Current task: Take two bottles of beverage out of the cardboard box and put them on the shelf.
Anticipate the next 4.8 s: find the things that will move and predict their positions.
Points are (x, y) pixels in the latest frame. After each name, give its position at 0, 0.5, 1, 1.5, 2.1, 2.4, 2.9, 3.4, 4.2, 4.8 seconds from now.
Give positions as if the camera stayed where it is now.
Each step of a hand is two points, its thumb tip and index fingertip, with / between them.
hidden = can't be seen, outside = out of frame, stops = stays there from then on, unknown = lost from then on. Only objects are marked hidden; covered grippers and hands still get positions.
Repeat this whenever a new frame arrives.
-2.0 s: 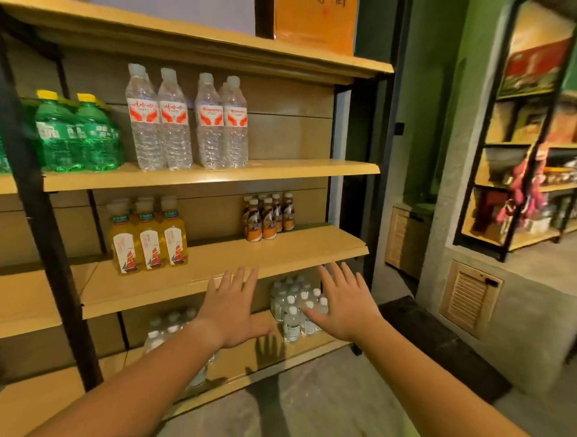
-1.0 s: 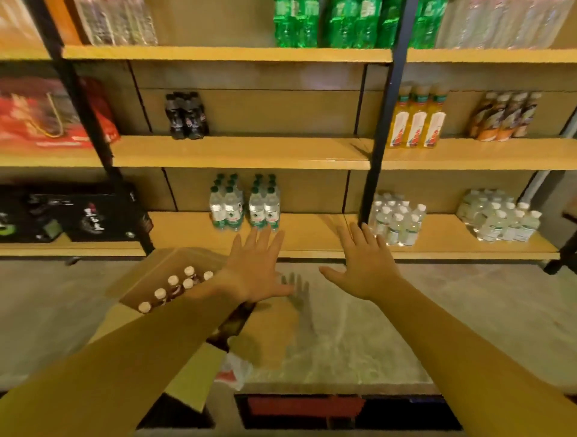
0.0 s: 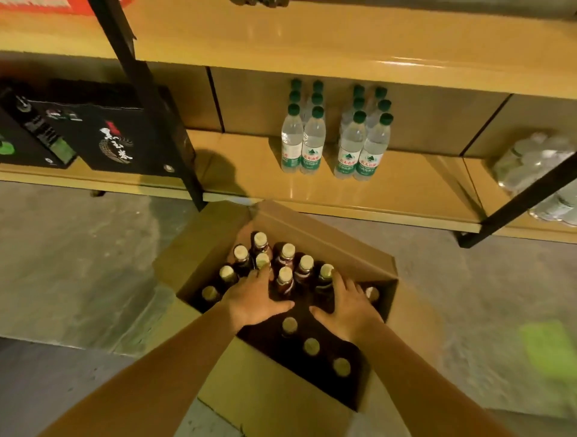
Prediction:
brown Nescafe coffee bottle: (285, 281) (285, 282) (287, 285) (297, 254) outside hidden hidden outside outside outside
brown Nescafe coffee bottle: (325, 280) (325, 282) (323, 278) (334, 249) outside hidden hidden outside outside outside
left hand: (293, 303)/(270, 262) (287, 298)/(285, 274) (291, 301)/(292, 276) (301, 275)/(299, 239) outside unknown
right hand: (310, 305)/(333, 266) (315, 296)/(332, 275) (314, 289)/(323, 271) (320, 266)/(335, 241) outside unknown

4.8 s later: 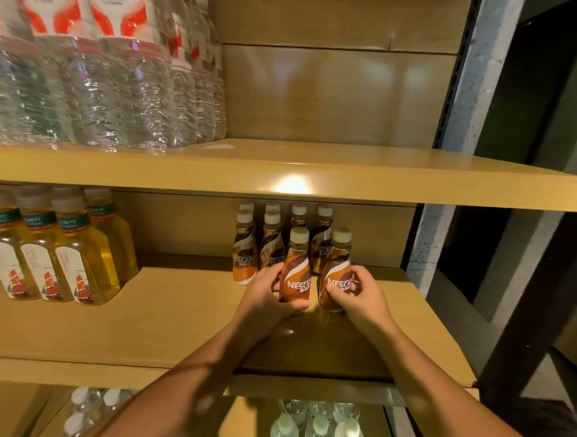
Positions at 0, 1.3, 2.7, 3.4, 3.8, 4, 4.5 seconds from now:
brown Nescafe coffee bottle: (296, 269) (299, 249) stops
brown Nescafe coffee bottle: (336, 270) (325, 252) (328, 247) stops
left hand: (310, 304)/(294, 268) (299, 269)/(288, 267) outside unknown
right hand: (326, 287)/(340, 268) (319, 268)/(328, 276) outside unknown

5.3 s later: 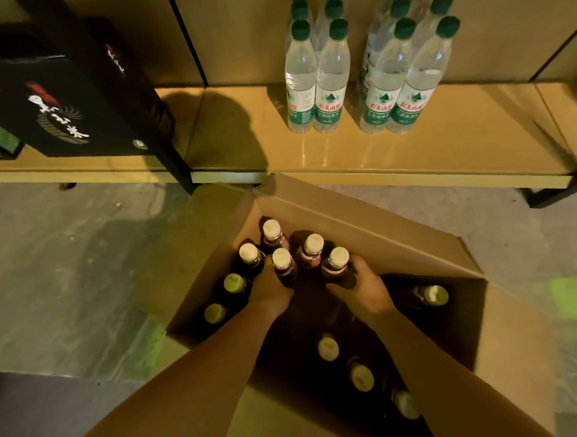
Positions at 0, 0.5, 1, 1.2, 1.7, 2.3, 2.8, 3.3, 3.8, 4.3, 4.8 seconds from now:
brown Nescafe coffee bottle: (284, 266) (287, 266) (294, 248) (322, 199) hidden hidden hidden hidden outside outside outside
brown Nescafe coffee bottle: (336, 265) (334, 269) (376, 243) (447, 207) hidden hidden hidden hidden outside outside outside
left hand: (293, 286)/(281, 256) (299, 287)/(290, 265) (304, 285)/(300, 244) (327, 247)/(326, 197) unknown
right hand: (329, 288)/(340, 257) (325, 290)/(333, 261) (359, 271)/(374, 232) (418, 243)/(440, 195) unknown

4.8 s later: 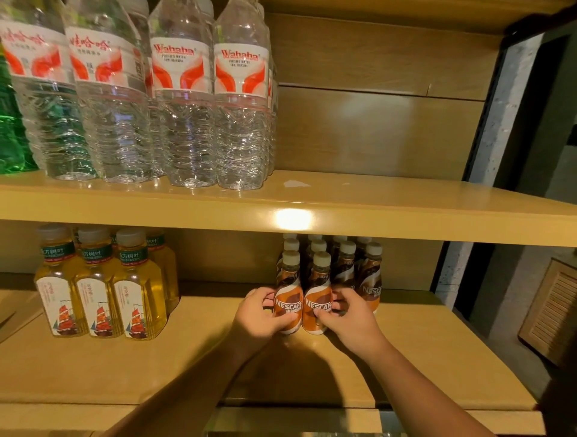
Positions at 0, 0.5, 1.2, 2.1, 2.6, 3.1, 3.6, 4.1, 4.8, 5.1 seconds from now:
left hand: (296, 317)/(276, 294) (284, 344)/(254, 289) outside/(148, 389) unknown
right hand: (316, 312)/(322, 294) (311, 338)/(340, 281) outside/(287, 427) unknown

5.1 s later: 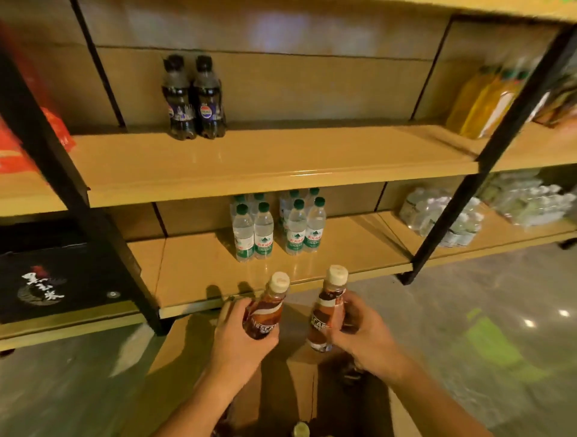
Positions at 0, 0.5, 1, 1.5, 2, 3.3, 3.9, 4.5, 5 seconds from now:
brown Nescafe coffee bottle: (266, 307) (466, 207) outside outside outside outside outside outside outside
brown Nescafe coffee bottle: (327, 308) outside outside outside outside outside outside outside outside
left hand: (279, 330)/(263, 304) (495, 237)/(477, 215) outside outside outside outside outside outside outside
right hand: (322, 329)/(327, 298) outside outside outside outside outside outside outside outside

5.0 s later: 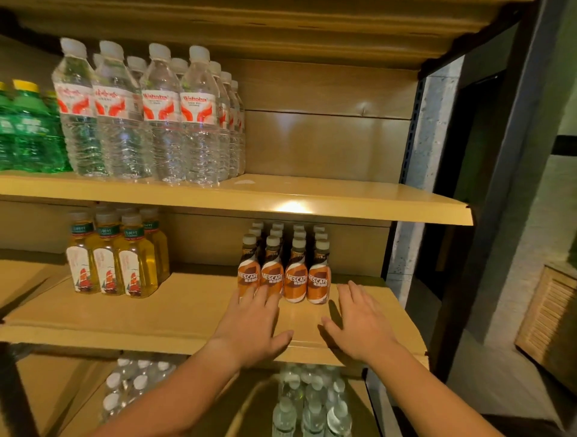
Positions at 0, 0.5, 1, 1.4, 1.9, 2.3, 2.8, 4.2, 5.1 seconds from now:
left hand: (295, 327)/(281, 289) (184, 404)/(191, 333) outside unknown
right hand: (321, 312)/(339, 279) (235, 404)/(279, 350) outside outside outside outside outside outside outside

